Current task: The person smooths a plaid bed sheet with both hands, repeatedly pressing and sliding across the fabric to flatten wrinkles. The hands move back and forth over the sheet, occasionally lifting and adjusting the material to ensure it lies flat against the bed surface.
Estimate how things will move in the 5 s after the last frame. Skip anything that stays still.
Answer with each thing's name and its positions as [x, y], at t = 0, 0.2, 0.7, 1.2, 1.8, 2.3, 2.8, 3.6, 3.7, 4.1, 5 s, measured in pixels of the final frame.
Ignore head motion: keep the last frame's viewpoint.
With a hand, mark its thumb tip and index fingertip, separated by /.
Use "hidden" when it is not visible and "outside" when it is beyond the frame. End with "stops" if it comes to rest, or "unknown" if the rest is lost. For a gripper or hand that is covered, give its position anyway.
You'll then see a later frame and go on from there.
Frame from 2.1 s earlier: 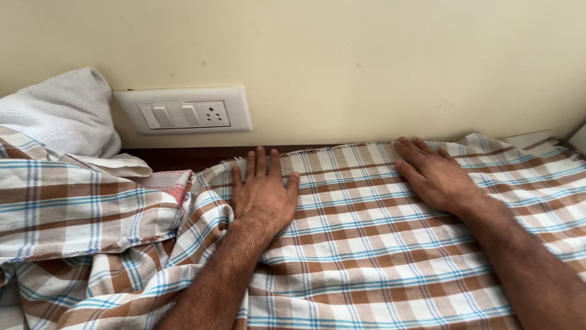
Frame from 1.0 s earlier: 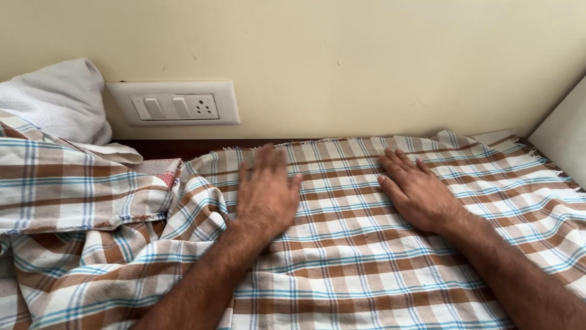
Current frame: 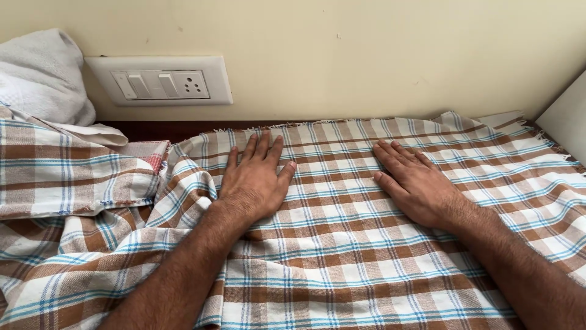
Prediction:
brown, white and blue plaid sheet: [307, 225] [309, 229] [310, 231] [308, 225] [313, 250] [312, 220] [317, 215] [327, 206] [328, 208] [291, 207] [291, 208]
left hand: [293, 164]/[277, 138] [320, 175]/[309, 147] [329, 187]/[317, 155] [306, 171]/[292, 142] [345, 186]/[333, 152] [290, 160]/[274, 136] [298, 156]/[280, 131] [320, 144]/[302, 119] [323, 144]/[302, 117] [379, 190]/[369, 158] [385, 206]/[373, 171]
right hand: [380, 176]/[378, 147] [363, 183]/[362, 153] [363, 190]/[363, 157] [379, 181]/[378, 150] [370, 181]/[360, 160] [414, 154]/[407, 137] [440, 161]/[448, 138] [473, 152]/[487, 134] [463, 143]/[476, 131] [387, 192]/[390, 161] [403, 201]/[411, 168]

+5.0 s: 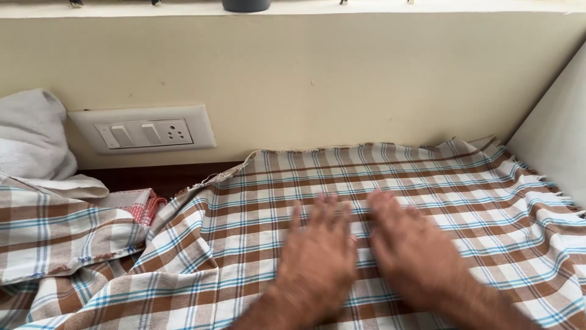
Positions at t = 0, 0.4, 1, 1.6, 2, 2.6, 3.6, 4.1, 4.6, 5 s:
brown, white and blue plaid sheet: [266, 246] [253, 249] [307, 255] [260, 259] [330, 260] [264, 259] [280, 266] [302, 263] [232, 270] [222, 272]
left hand: [355, 237]/[342, 201] [336, 236]/[321, 201] [300, 215]/[280, 186] [355, 255]/[339, 216] [322, 246]/[298, 208] [348, 274]/[334, 228] [375, 314]/[358, 259] [298, 291]/[272, 242] [320, 299]/[301, 250] [306, 294]/[295, 244]
right hand: [375, 229]/[380, 195] [367, 250]/[365, 206] [395, 246]/[395, 206] [389, 269]/[383, 221] [400, 265]/[405, 219] [371, 290]/[372, 236] [394, 319]/[389, 261] [427, 318]/[420, 260] [413, 299]/[407, 243] [347, 281]/[345, 231]

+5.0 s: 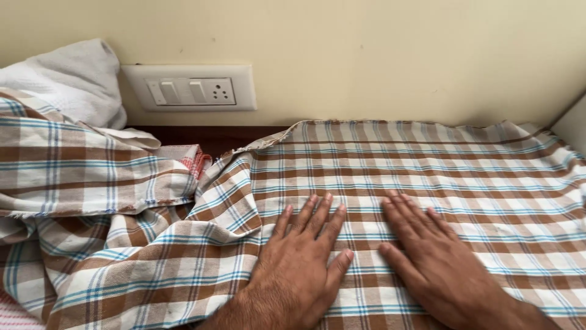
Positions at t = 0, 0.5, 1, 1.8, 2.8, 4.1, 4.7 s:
brown, white and blue plaid sheet: [266, 225] [316, 225] [273, 226] [321, 233] [327, 221] [351, 210] [353, 235]
left hand: [350, 251]/[338, 207] [303, 215]/[281, 180] [351, 264]/[335, 216] [299, 212]/[278, 177] [452, 207]/[418, 164] [540, 191]/[515, 174] [331, 156]/[326, 136]
right hand: [387, 246]/[386, 200] [399, 245]/[402, 203] [372, 281]/[373, 226] [427, 236]/[418, 195] [527, 209]/[518, 176] [552, 246]/[544, 228] [352, 327]/[343, 309]

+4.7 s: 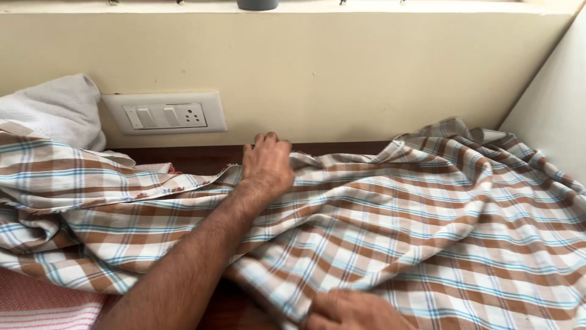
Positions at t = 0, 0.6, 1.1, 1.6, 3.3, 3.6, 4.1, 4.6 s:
brown, white and blue plaid sheet: [311, 234] [305, 230] [303, 228] [305, 232] [298, 231] [298, 225] stops
left hand: [289, 168]/[284, 152] [227, 170]/[216, 161] [278, 193]/[262, 177] [281, 174]/[268, 156] [277, 170]/[275, 157] [278, 162]/[264, 151] [283, 160]/[274, 143] [269, 160]/[253, 141]
right hand: [314, 314]/[308, 301] [420, 237]/[412, 224] [409, 172]/[415, 152] [442, 182]/[458, 161] unknown

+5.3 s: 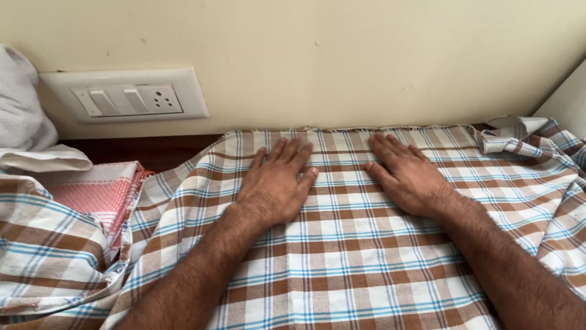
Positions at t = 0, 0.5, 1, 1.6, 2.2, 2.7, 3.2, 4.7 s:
brown, white and blue plaid sheet: [307, 234] [304, 233] [306, 253] [302, 237] [303, 239] [306, 239] [304, 234] [314, 232]
left hand: [318, 171]/[309, 145] [288, 159]/[273, 135] [342, 190]/[336, 160] [306, 170]/[288, 145] [303, 164]/[281, 143] [328, 176]/[311, 148] [311, 169]/[292, 143] [347, 159]/[333, 137]
right hand: [369, 164]/[374, 140] [384, 155]/[395, 133] [357, 175]/[357, 146] [377, 168]/[385, 144] [370, 164]/[373, 146] [366, 173]/[372, 146] [411, 178]/[420, 152] [431, 162]/[432, 150]

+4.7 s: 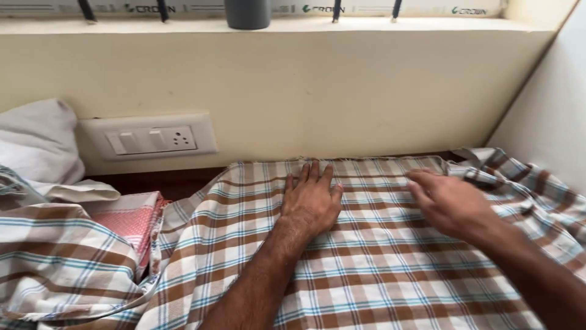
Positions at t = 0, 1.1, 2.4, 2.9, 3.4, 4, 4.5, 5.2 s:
brown, white and blue plaid sheet: [313, 255] [293, 238] [326, 252] [318, 248] [337, 259] [315, 248] [316, 249] [308, 239]
left hand: [341, 186]/[327, 166] [362, 202]/[352, 178] [350, 198]/[336, 175] [320, 185]/[298, 165] [360, 200]/[345, 175] [332, 192]/[307, 167] [332, 193]/[304, 165] [381, 225]/[369, 196]
right hand: [416, 187]/[417, 175] [367, 203]/[364, 179] [366, 201]/[369, 176] [380, 194]/[389, 172] [367, 202]/[368, 176] [374, 210]/[373, 183] [390, 213]/[385, 184] [385, 221]/[380, 193]

